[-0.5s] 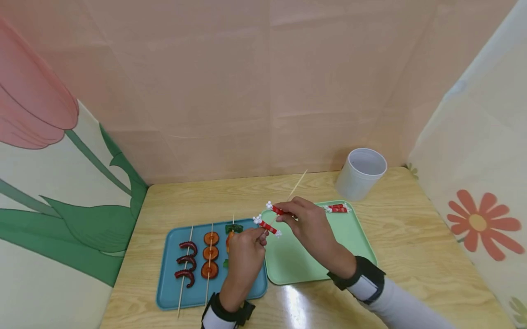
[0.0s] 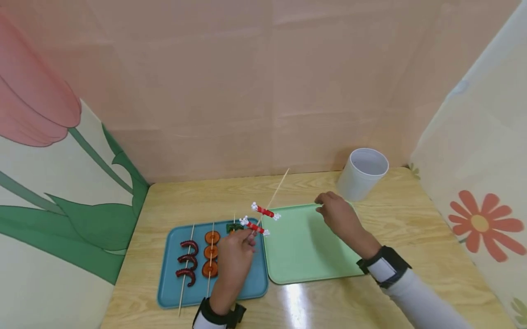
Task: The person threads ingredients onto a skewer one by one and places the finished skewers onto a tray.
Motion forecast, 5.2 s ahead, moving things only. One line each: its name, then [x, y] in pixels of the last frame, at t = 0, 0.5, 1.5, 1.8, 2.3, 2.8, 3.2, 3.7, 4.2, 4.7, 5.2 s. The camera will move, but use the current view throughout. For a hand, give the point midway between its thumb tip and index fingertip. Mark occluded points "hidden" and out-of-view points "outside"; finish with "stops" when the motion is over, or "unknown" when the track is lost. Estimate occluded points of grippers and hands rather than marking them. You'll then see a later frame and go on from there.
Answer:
wooden skewer: [268, 206] [265, 205] [276, 208] [281, 209] [285, 211] [285, 211] [284, 212] [280, 214] [282, 209] [268, 209] [268, 208]
red and white toy meat piece: [265, 212] [263, 212] [273, 215] [276, 217] [279, 219] [278, 220] [277, 219] [274, 221] [277, 215] [265, 217] [264, 215]
red and white toy meat piece: [337, 210] [335, 211] [315, 186] [311, 182] [311, 179] [310, 182] [305, 183] [300, 188] [284, 203] [269, 206] [269, 204]
red and white toy meat piece: [254, 227] [252, 227] [260, 229] [263, 231] [265, 233] [264, 233] [263, 232] [260, 234] [266, 230] [252, 231] [251, 230]
right hand: [331, 206] [354, 209] [329, 188] [325, 183] [324, 181] [324, 184] [319, 187] [315, 190] [297, 206] [335, 201] [349, 206]

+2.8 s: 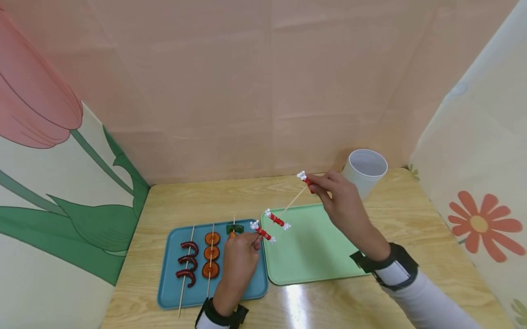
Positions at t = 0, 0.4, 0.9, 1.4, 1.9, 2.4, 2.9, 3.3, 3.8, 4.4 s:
wooden skewer: [284, 212] [283, 213] [279, 215] [281, 209] [267, 210] [267, 209] [266, 208] [266, 209] [278, 214] [283, 214]
red and white toy meat piece: [278, 220] [276, 220] [273, 221] [276, 216] [264, 217] [263, 216] [263, 216] [263, 216] [274, 221] [278, 223]
red and white toy meat piece: [309, 183] [303, 184] [298, 189] [282, 204] [268, 206] [268, 205] [267, 205] [268, 205] [279, 212] [284, 214]
red and white toy meat piece: [330, 207] [330, 207] [330, 207] [330, 207] [330, 207] [331, 206] [329, 206] [327, 204] [314, 186] [310, 184]
red and white toy meat piece: [263, 233] [262, 233] [259, 234] [265, 230] [252, 232] [251, 231] [250, 230] [251, 231] [260, 234] [264, 235]
left hand: [272, 239] [271, 241] [268, 242] [273, 236] [261, 238] [261, 237] [260, 237] [261, 237] [267, 242] [274, 243]
right hand: [322, 185] [318, 187] [313, 191] [296, 206] [334, 202] [348, 207] [346, 205] [342, 205] [326, 188] [322, 186]

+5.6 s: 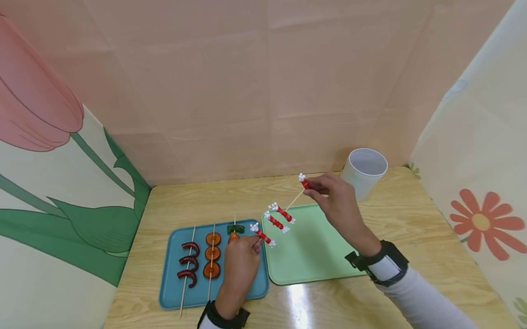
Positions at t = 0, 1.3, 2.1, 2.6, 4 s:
wooden skewer: [282, 215] [281, 215] [269, 215] [254, 225] hidden
red and white toy meat piece: [277, 222] [278, 221] [269, 220] [255, 223] hidden
red and white toy meat piece: [283, 214] [284, 212] [271, 208] [254, 212] hidden
red and white toy meat piece: [306, 185] [304, 186] [277, 197] [253, 201] hidden
right hand: [319, 188] [315, 189] [298, 204] [275, 242] unknown

